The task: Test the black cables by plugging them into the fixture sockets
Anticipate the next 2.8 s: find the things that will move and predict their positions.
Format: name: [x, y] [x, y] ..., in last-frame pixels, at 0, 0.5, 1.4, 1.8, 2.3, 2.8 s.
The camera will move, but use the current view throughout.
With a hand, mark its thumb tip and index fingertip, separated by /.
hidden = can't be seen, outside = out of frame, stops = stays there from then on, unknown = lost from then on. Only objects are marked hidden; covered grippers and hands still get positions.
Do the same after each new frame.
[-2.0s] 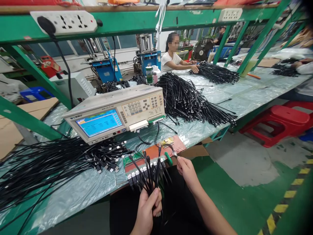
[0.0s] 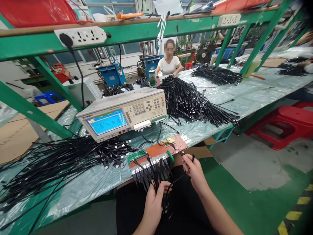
bunch of black cable ends: [188, 163] [184, 161] [185, 159] [185, 158] [181, 157] [184, 161]
left hand: [163, 182]/[169, 184] [159, 182]/[163, 187] [162, 183]/[164, 189] [162, 185]/[164, 189] [162, 185]/[162, 191] [165, 185]/[164, 192]

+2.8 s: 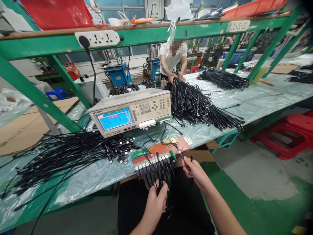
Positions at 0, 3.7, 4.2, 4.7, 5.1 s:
bunch of black cable ends: [187, 161] hidden hidden hidden [188, 169]

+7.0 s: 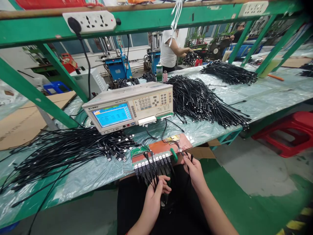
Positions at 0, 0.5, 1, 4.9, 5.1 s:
bundle of black cables: [155, 180] [155, 181] [153, 181] [159, 185] [162, 185]
left hand: [162, 178]/[167, 184] [163, 179]/[166, 186] [159, 179]/[164, 184] [168, 182]/[170, 189] [171, 183]/[174, 189]

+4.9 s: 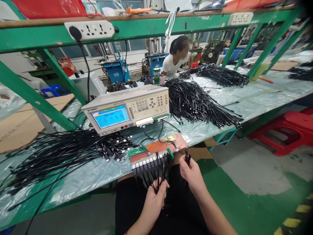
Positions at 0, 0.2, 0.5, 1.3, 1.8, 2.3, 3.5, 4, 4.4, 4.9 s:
bunch of black cable ends: hidden [183, 161] [183, 161] [189, 156] [189, 156] [189, 155] [190, 157] [189, 159] [188, 158] [186, 157]

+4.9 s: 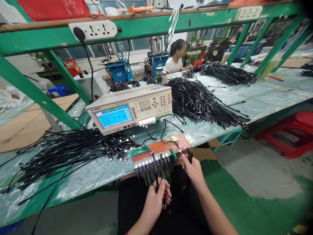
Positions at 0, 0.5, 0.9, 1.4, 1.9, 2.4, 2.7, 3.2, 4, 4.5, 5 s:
bundle of black cables: [156, 182] [158, 183] [156, 185] [158, 185] [161, 186] [162, 183] [163, 186] [161, 182] [159, 185] [160, 184] [163, 184]
bunch of black cable ends: [189, 157] [189, 155] [188, 154] [185, 152] [188, 163] [193, 157] [190, 159] [189, 158] [186, 154] [186, 152] [181, 163]
left hand: [165, 178]/[169, 187] [165, 179]/[170, 188] [163, 180]/[169, 187] [166, 180]/[171, 185] [171, 181]/[176, 188] [169, 178]/[175, 187] [171, 182]/[172, 186] [168, 178]/[171, 183] [167, 183]/[168, 196] [168, 181]/[171, 184] [168, 181]/[174, 183]
right hand: [182, 154]/[180, 159] [182, 153]/[180, 158] [182, 152]/[180, 160] [178, 148]/[180, 158] [175, 161]/[178, 166] [184, 153]/[183, 160] [182, 155]/[181, 162] [181, 154]/[181, 161] [180, 151]/[182, 162] [180, 151]/[184, 162] [171, 161]/[170, 165]

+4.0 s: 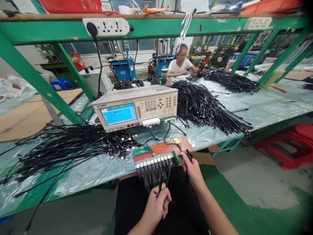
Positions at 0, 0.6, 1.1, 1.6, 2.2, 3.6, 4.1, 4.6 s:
bundle of black cables: [160, 186] [161, 186] [165, 186] [160, 182] [162, 178] [167, 179] stops
bunch of black cable ends: [189, 157] [189, 156] [183, 165] [192, 160] [194, 158] [195, 166] [195, 161] [193, 159]
left hand: [169, 185]/[169, 199] [169, 183]/[172, 186] [170, 183]/[175, 186] [164, 183]/[166, 182] [163, 182]/[165, 186] [170, 182]/[172, 191] stops
right hand: [183, 153]/[183, 164] [183, 153]/[185, 165] [174, 163]/[172, 168] [183, 157]/[184, 162] [187, 154]/[184, 159] [181, 165]/[182, 168] [184, 158]/[184, 163] [183, 156]/[183, 161]

